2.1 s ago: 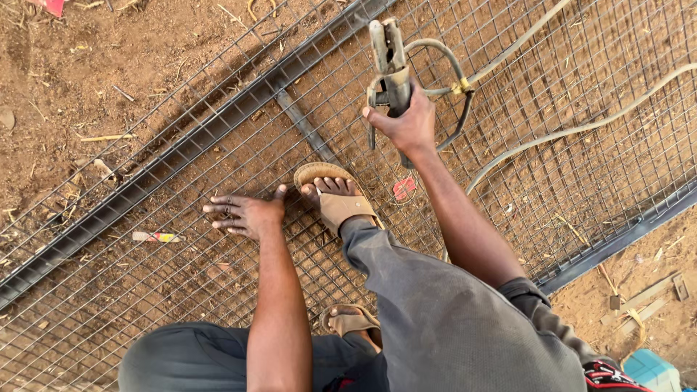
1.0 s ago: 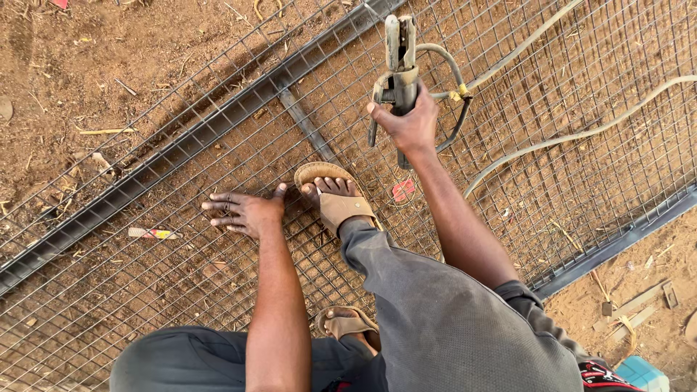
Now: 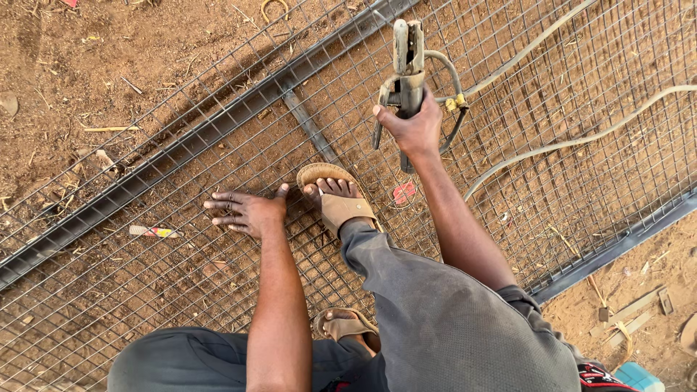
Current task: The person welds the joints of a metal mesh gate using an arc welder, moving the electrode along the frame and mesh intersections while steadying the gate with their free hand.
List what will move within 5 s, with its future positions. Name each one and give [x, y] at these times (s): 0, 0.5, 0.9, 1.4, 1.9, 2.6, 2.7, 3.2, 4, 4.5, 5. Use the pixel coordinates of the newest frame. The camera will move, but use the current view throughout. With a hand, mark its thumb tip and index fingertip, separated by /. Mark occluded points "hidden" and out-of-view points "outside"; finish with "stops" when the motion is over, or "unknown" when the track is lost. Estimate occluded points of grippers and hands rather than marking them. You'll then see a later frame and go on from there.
welding electrode holder with cable: [409, 88] [408, 87] [408, 87] [417, 81] [392, 90] [409, 89] [409, 88] [420, 84] [414, 86] [405, 82] [414, 84]
left hand: [288, 188]/[214, 197] [287, 185]/[213, 193] [288, 188]/[212, 196] [288, 188]/[212, 196] [286, 189]/[214, 198] [287, 187]/[214, 197] [287, 189]/[215, 198] [287, 189]/[214, 198] [288, 189]/[215, 197] [376, 131]/[366, 101] [388, 130]/[384, 140]
right hand: [376, 111]/[399, 86] [380, 108]/[406, 90] [376, 112]/[400, 90] [390, 104]/[402, 93] [367, 121]/[403, 92] [377, 112]/[405, 88] [376, 110]/[398, 91] [399, 93]/[410, 91] [379, 104]/[398, 94] [380, 114]/[404, 80] [387, 107]/[405, 91]

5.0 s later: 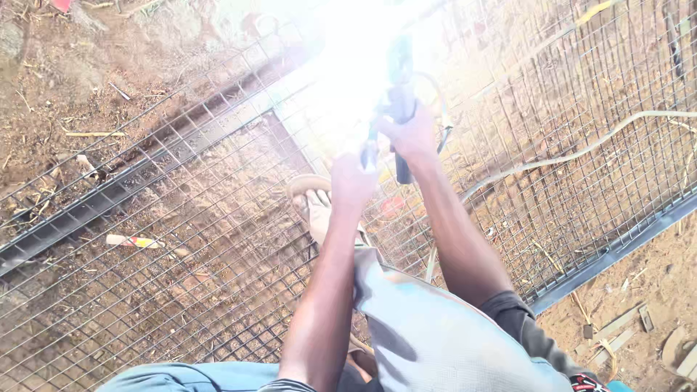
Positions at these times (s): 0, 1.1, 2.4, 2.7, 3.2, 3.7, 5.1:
welding electrode holder with cable: [401, 99] [396, 100] [383, 107] [381, 114] [376, 115] stops
left hand: [376, 142]/[371, 152] [365, 143]/[364, 132] [356, 156]/[351, 133] [360, 160]/[356, 153] [354, 163]/[347, 145] [353, 165]/[349, 148] [348, 161]/[340, 143]
right hand: [375, 119]/[392, 105] [366, 120]/[385, 114] [355, 129]/[379, 110] [354, 137]/[378, 107] [352, 140]/[367, 114] [347, 139]/[366, 120] [347, 139]/[372, 124]

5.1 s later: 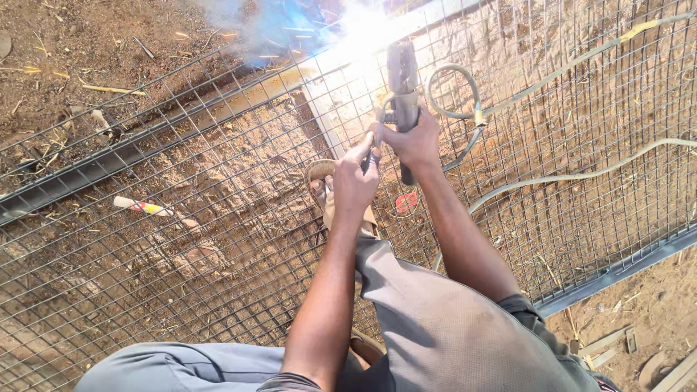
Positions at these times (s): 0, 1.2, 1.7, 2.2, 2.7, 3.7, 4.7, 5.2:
welding electrode holder with cable: [404, 107] [395, 112] [394, 111] [398, 111] [384, 114] [380, 115] [367, 120] [366, 119]
left hand: [374, 151]/[368, 132] [372, 160]/[366, 143] [372, 157]/[365, 134] [372, 158]/[365, 137] [366, 164]/[357, 145] [359, 163]/[351, 142] [352, 169]/[344, 153] [353, 165]/[343, 148]
right hand: [374, 128]/[401, 116] [364, 138]/[383, 115] [367, 136]/[384, 114] [365, 133]/[383, 112] [358, 142]/[373, 116] [353, 140]/[375, 111] [343, 146]/[360, 119] [344, 146]/[361, 120]

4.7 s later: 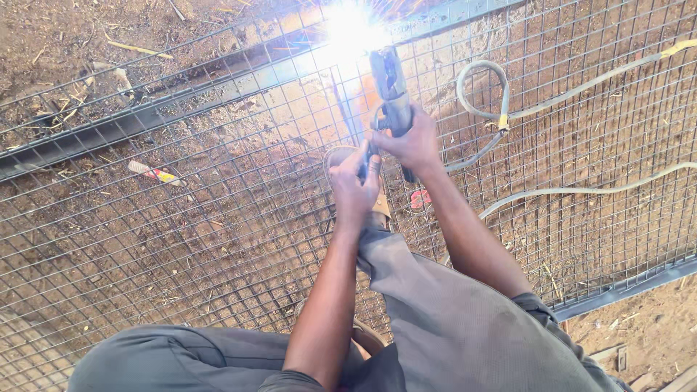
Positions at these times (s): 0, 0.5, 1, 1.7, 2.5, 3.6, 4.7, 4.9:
welding electrode holder with cable: [396, 109] [396, 108] [394, 107] [387, 110] [383, 109] [371, 111] [367, 113] [365, 109]
left hand: [376, 158]/[369, 141] [377, 154]/[369, 135] [375, 155]/[365, 134] [370, 160]/[360, 146] [366, 161]/[356, 144] [359, 161]/[350, 147] stops
right hand: [369, 134]/[389, 107] [369, 133]/[389, 109] [368, 133]/[386, 108] [360, 139]/[375, 112] [362, 138]/[383, 107] [352, 142]/[365, 109] [344, 143]/[358, 107] [344, 142]/[358, 109]

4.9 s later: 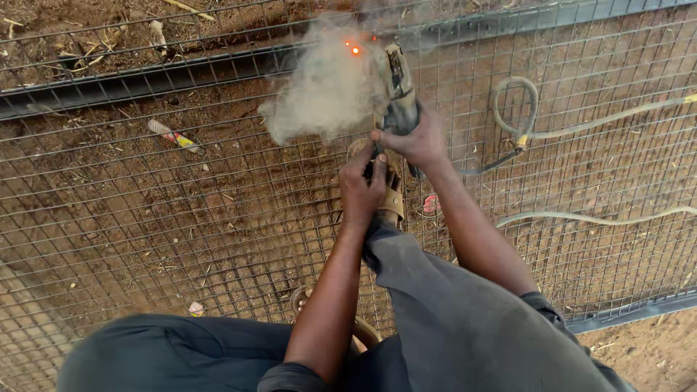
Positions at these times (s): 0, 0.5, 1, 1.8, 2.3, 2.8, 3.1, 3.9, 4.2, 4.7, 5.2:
welding electrode holder with cable: [402, 106] [392, 106] [387, 103] [385, 104] [378, 102] [373, 101] [372, 101] [375, 101] [368, 101] [413, 96] [476, 98]
left hand: [382, 156]/[374, 142] [376, 156]/[365, 139] [371, 155]/[361, 139] [369, 154]/[359, 135] [367, 155]/[355, 139] [365, 153]/[350, 136] [364, 154]/[350, 138] [362, 156]/[351, 134] [359, 154]/[345, 136] [345, 170]/[319, 154] [345, 184]/[302, 164]
right hand: [375, 135]/[393, 105] [367, 135]/[383, 107] [369, 134]/[384, 105] [360, 135]/[380, 104] [355, 136]/[370, 101] [352, 136]/[366, 100] [350, 133]/[363, 98] [354, 134]/[369, 96] [348, 135]/[363, 99] [389, 138]/[408, 97] [442, 141]/[468, 85]

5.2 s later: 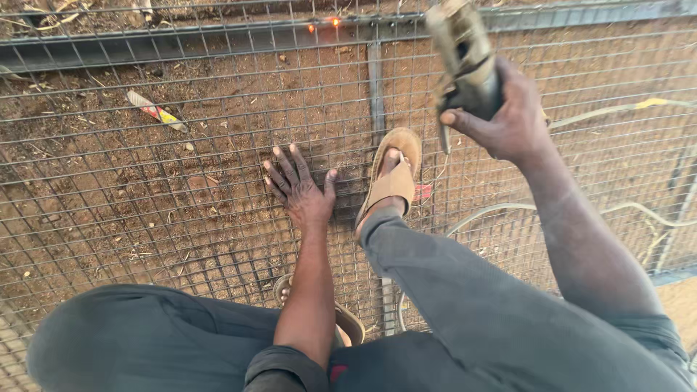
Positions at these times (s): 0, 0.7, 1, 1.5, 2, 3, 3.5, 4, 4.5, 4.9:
welding electrode holder with cable: [474, 85] [360, 113] [328, 105] [325, 98] [325, 94] [318, 95] [316, 106] [307, 94] [314, 87] [322, 77]
left hand: [333, 171]/[291, 149] [327, 162]/[285, 147] [318, 145]/[318, 130] [322, 135]/[324, 127] [322, 132]/[323, 125] [323, 130]/[327, 123] [322, 133]/[324, 127] [313, 126]/[312, 119] [315, 127]/[317, 119] [319, 123]/[316, 111]
right hand: [441, 124]/[465, 72] [357, 136]/[369, 98] [327, 123]/[339, 94] [323, 112]/[338, 82] [329, 112]/[340, 97] [321, 114]/[332, 87] [316, 124]/[323, 89] [307, 113]/[310, 96] [312, 105]/[325, 89] [317, 95]/[328, 83]

